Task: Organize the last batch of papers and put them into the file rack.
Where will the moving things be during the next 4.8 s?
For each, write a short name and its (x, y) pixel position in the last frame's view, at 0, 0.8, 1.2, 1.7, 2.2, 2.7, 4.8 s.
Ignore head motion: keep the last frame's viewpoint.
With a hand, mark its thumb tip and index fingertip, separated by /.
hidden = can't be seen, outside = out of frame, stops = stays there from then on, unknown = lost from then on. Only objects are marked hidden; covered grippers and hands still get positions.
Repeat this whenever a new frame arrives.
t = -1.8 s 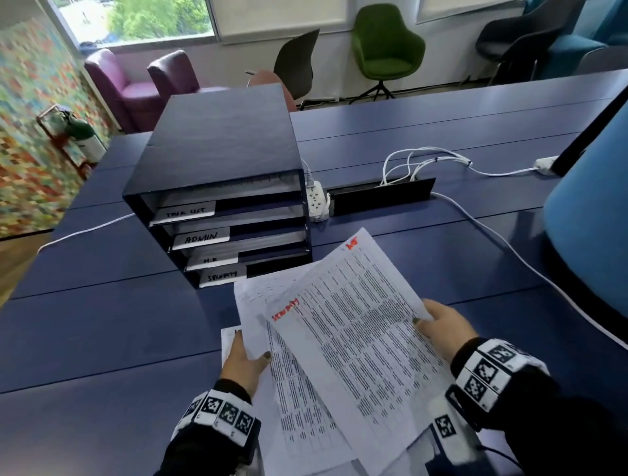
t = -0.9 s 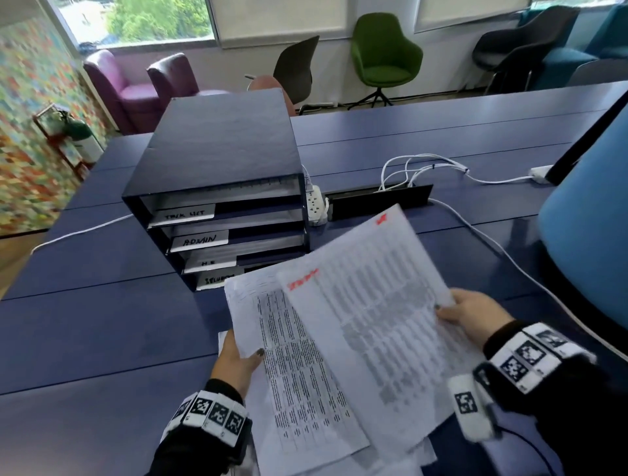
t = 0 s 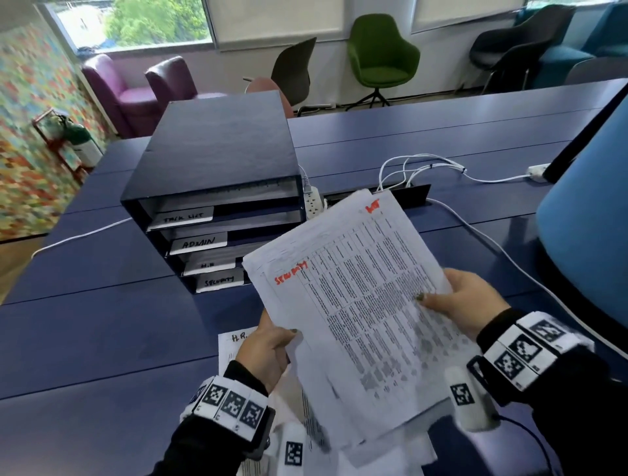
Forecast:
stack of papers marked SECURITY in red: (358, 319) (358, 313) (376, 309) (364, 314) (365, 311) (375, 321) (240, 368)
left hand: (298, 336)/(298, 294) (297, 322)/(287, 304) (304, 327)/(296, 311) (294, 341)/(287, 320) (299, 337)/(290, 318) (296, 334)/(293, 329) (189, 357)/(202, 352)
right hand: (414, 299)/(413, 286) (423, 290)/(434, 262) (451, 326)/(454, 301) (446, 299)/(456, 282) (446, 279)/(451, 264) (485, 294)/(472, 276) (275, 327)/(287, 340)

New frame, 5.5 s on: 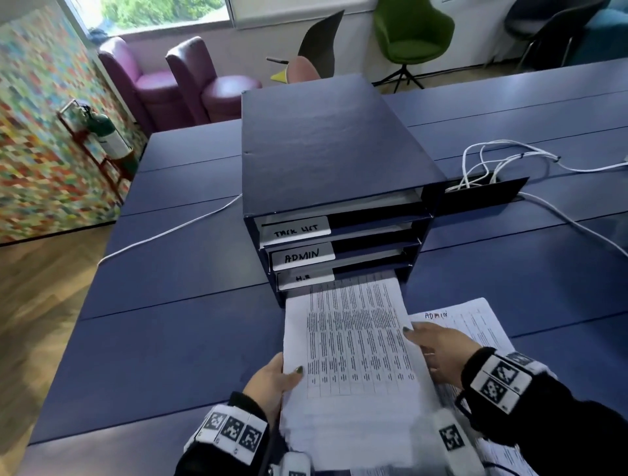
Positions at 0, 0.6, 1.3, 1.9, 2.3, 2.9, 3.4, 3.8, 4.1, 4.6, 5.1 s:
stack of papers marked SECURITY in red: (353, 358) (343, 302) (347, 294) hidden hidden hidden hidden hidden hidden hidden hidden
stack of papers marked ADMIN: (476, 339) (476, 339) (476, 339) (476, 339) (462, 386) (504, 409) (484, 426) (492, 425) (483, 419) (468, 414) (422, 377)
left hand: (311, 370)/(306, 359) (295, 322)/(302, 327) (331, 332)/(324, 302) (333, 296)/(319, 292) (325, 306)/(316, 294) (365, 414)/(363, 394) (396, 425)/(400, 420) (446, 446)/(425, 423) (417, 414)/(395, 365) (394, 403)/(395, 380) (349, 367)/(353, 357)
right hand: (398, 331)/(401, 340) (391, 302)/(388, 298) (392, 301)/(383, 302) (474, 323)/(470, 317) (502, 361)/(516, 363) (569, 383)/(577, 386) (543, 389)/(544, 397) (551, 381)/(549, 388) (543, 380)/(541, 385) (511, 379)/(515, 385) (475, 365)/(467, 367)

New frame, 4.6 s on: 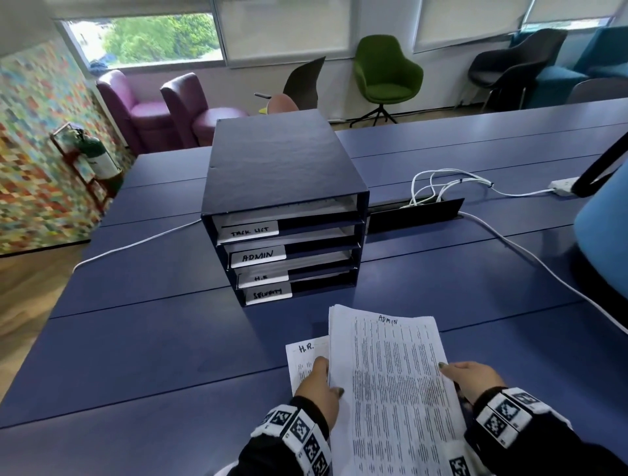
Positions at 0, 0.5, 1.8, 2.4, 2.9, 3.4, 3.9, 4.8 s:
stack of papers marked ADMIN: (394, 393) (352, 355) (298, 248) hidden hidden hidden hidden hidden
printed sheet marked H.R.: (304, 363) (304, 363) (304, 363) (314, 347) (295, 373) (308, 346) (290, 318) (278, 266)
left hand: (331, 384)/(334, 365) (291, 349)/(293, 338) (253, 263)/(263, 259) (266, 262)/(252, 251) (237, 363)/(247, 350) (275, 378)/(269, 376) (265, 374)/(272, 366) (250, 305)/(251, 301)
right hand: (437, 365)/(442, 371) (400, 349)/(395, 351) (387, 312)/(385, 313) (377, 356)/(381, 353) (362, 383)/(359, 369) (382, 341)/(376, 335) (366, 309)/(362, 307) (347, 283)/(347, 287)

